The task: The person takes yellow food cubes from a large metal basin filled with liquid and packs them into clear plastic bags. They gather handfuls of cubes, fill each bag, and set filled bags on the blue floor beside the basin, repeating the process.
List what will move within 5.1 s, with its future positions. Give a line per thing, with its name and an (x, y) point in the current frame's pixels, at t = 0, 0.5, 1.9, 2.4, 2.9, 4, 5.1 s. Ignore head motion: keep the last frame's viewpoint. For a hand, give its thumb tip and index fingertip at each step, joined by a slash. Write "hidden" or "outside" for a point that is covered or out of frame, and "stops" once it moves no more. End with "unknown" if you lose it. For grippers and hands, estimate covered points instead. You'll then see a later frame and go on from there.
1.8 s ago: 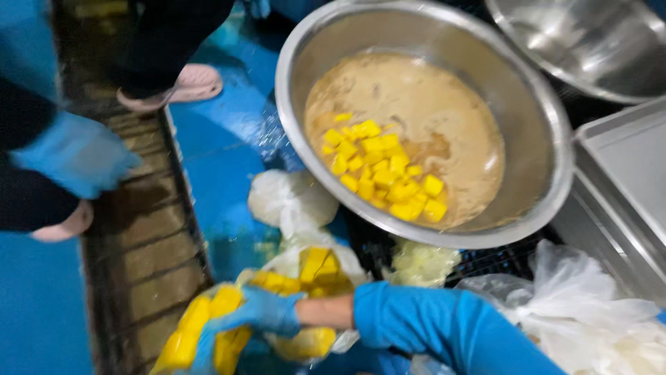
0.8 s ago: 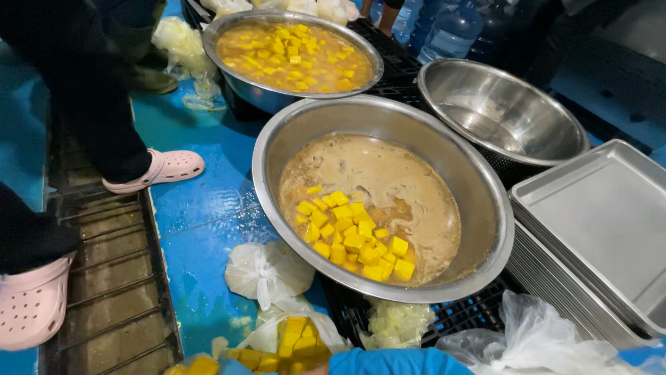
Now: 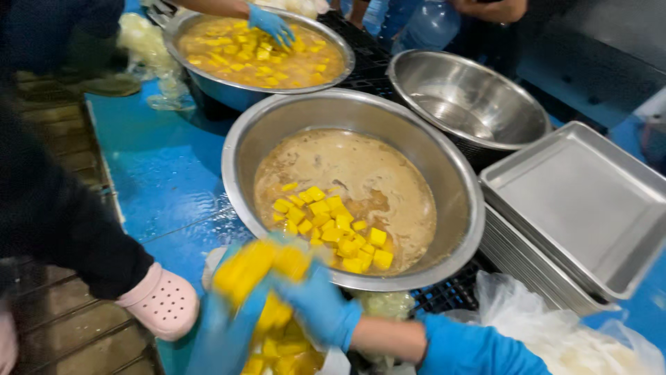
clear plastic bag of yellow cubes: (260, 279) (346, 215) (345, 213) (359, 209) (360, 206) (352, 208) (356, 221)
left hand: (262, 281)/(255, 248) (342, 194)/(332, 185) (340, 219)/(331, 203) (357, 226)/(345, 199) (353, 208)/(345, 196) (351, 198)/(343, 196) (330, 236)/(333, 222)
right hand: (274, 280)/(266, 252) (363, 195)/(359, 192) (357, 209)/(364, 205) (360, 182)/(368, 184) (366, 173)/(368, 179) (362, 202)/(358, 200) (359, 199)/(363, 201)

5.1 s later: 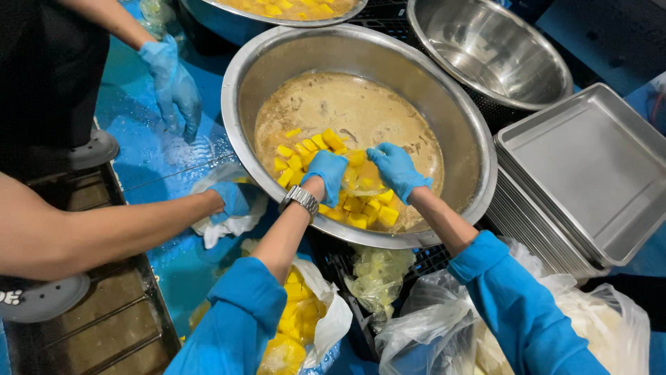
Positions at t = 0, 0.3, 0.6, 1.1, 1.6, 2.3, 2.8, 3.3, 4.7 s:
clear plastic bag of yellow cubes: (360, 175) (357, 172) (355, 170) (360, 180) (364, 171) (362, 144) (358, 286) hidden hidden
clear plastic bag of yellow cubes: hidden hidden hidden hidden hidden hidden (249, 321) (227, 336) (261, 343)
left hand: (332, 189)/(336, 174) (338, 155)/(337, 148) (338, 150)/(340, 148) (346, 169)/(343, 172) (353, 158)/(347, 156) (351, 139)/(356, 140) (249, 329)/(250, 310) (217, 354)/(226, 311) (232, 348)/(213, 349)
right hand: (367, 152)/(370, 154) (366, 155)/(371, 151) (362, 156)/(369, 149) (362, 155)/(368, 150) (369, 147)/(373, 148) (357, 158)/(354, 135) (364, 291)/(353, 280) (245, 328)/(230, 325) (305, 371)/(313, 353)

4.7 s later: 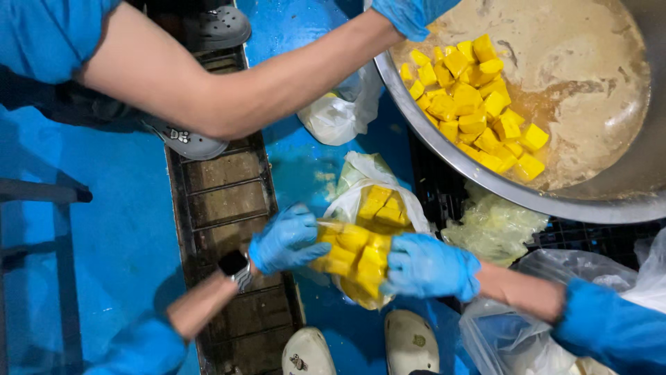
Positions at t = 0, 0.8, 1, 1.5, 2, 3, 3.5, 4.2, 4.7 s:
clear plastic bag of yellow cubes: (352, 253) (318, 247) (310, 240) (310, 237) (372, 136) (495, 73) (486, 80) (476, 95) (482, 84)
left hand: (325, 248)/(309, 243) (293, 233)/(315, 216) (294, 232)/(304, 215) (292, 230)/(302, 213) (356, 152)/(368, 124) (519, 67)/(466, 42) (490, 77)/(481, 52) (473, 90)/(448, 81) (485, 38)/(476, 25)
right hand: (387, 293)/(399, 280) (315, 233)/(303, 217) (308, 235)/(300, 207) (307, 234)/(301, 203) (397, 146)/(403, 98) (538, 29)/(541, 24) (508, 49)/(504, 46) (489, 85)/(495, 81) (496, 70)/(501, 64)

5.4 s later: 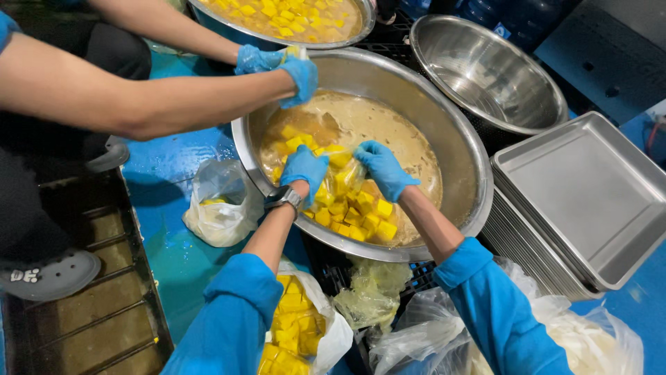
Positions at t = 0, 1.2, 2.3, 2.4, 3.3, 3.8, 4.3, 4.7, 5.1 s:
clear plastic bag of yellow cubes: (340, 174) (339, 173) (406, 189) (409, 191) (377, 286) (429, 274) stops
clear plastic bag of yellow cubes: (283, 363) (283, 363) (283, 363) (283, 363) (283, 363) (296, 370) (296, 342) (296, 326) (297, 314)
left hand: (327, 158)/(310, 153) (322, 161)/(315, 159) (336, 188)/(319, 172) (337, 198)/(322, 183) (290, 366)/(289, 341) (291, 362)/(291, 356) (295, 337)/(297, 329) (281, 314)/(269, 287) (298, 325)/(294, 292)
right hand: (353, 147)/(353, 150) (352, 159)/(345, 158) (419, 186)/(404, 174) (418, 172)/(406, 171) (375, 314)/(374, 301) (298, 366)/(296, 339) (294, 347)/(281, 315) (306, 328)/(296, 297) (312, 328)/(295, 302)

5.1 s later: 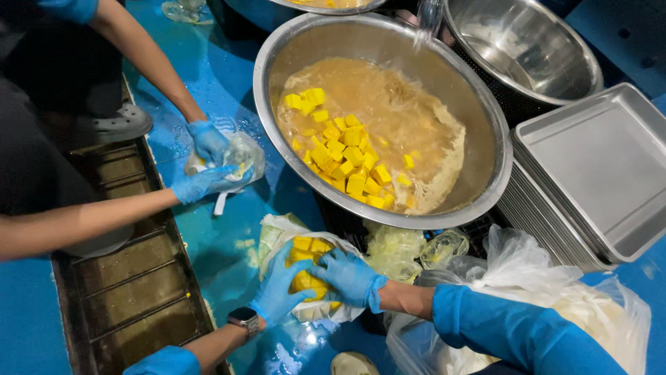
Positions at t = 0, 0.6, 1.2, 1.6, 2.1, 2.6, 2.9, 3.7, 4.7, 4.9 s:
clear plastic bag of yellow cubes: (311, 283) (314, 287) (317, 289) (311, 298) (301, 295) (278, 330) (245, 320) (234, 321) (242, 317) (244, 316)
left hand: (311, 293)/(307, 263) (308, 295)/(314, 275) (317, 299)/(322, 284) (299, 300)/(295, 289) (272, 290)/(268, 281) (246, 293)/(265, 281) (218, 318)/(233, 295) (230, 319)/(223, 304) (235, 312)/(224, 291) (238, 312)/(227, 293)
right hand: (325, 297)/(308, 272) (333, 293)/(323, 283) (332, 288)/(324, 286) (336, 314)/(335, 308) (339, 315)/(342, 309) (262, 300)/(270, 300) (243, 266)/(236, 271) (235, 299)/(221, 304) (239, 299)/(230, 294) (242, 299)/(235, 292)

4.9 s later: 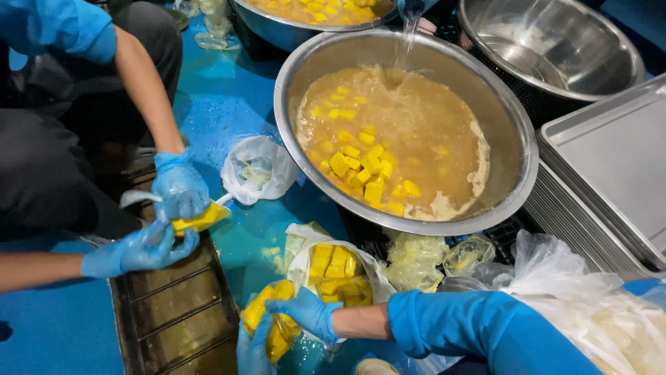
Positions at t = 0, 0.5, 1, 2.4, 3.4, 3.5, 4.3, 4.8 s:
clear plastic bag of yellow cubes: (271, 319) (269, 300) (394, 155) (399, 178) (412, 159) (405, 158) (398, 164) (405, 159)
left hand: (267, 316)/(256, 298) (262, 293)/(260, 276) (391, 146)/(375, 134) (396, 170)/(397, 157) (416, 163)/(413, 158) (413, 162)/(409, 156) (395, 149)/(383, 153) (403, 154)/(395, 156)
right hand: (269, 304)/(263, 296) (267, 284)/(264, 276) (411, 137)/(394, 131) (404, 169)/(396, 167) (423, 140)/(411, 149) (415, 142)/(406, 150) (405, 142)/(401, 154) (408, 144)/(407, 151)

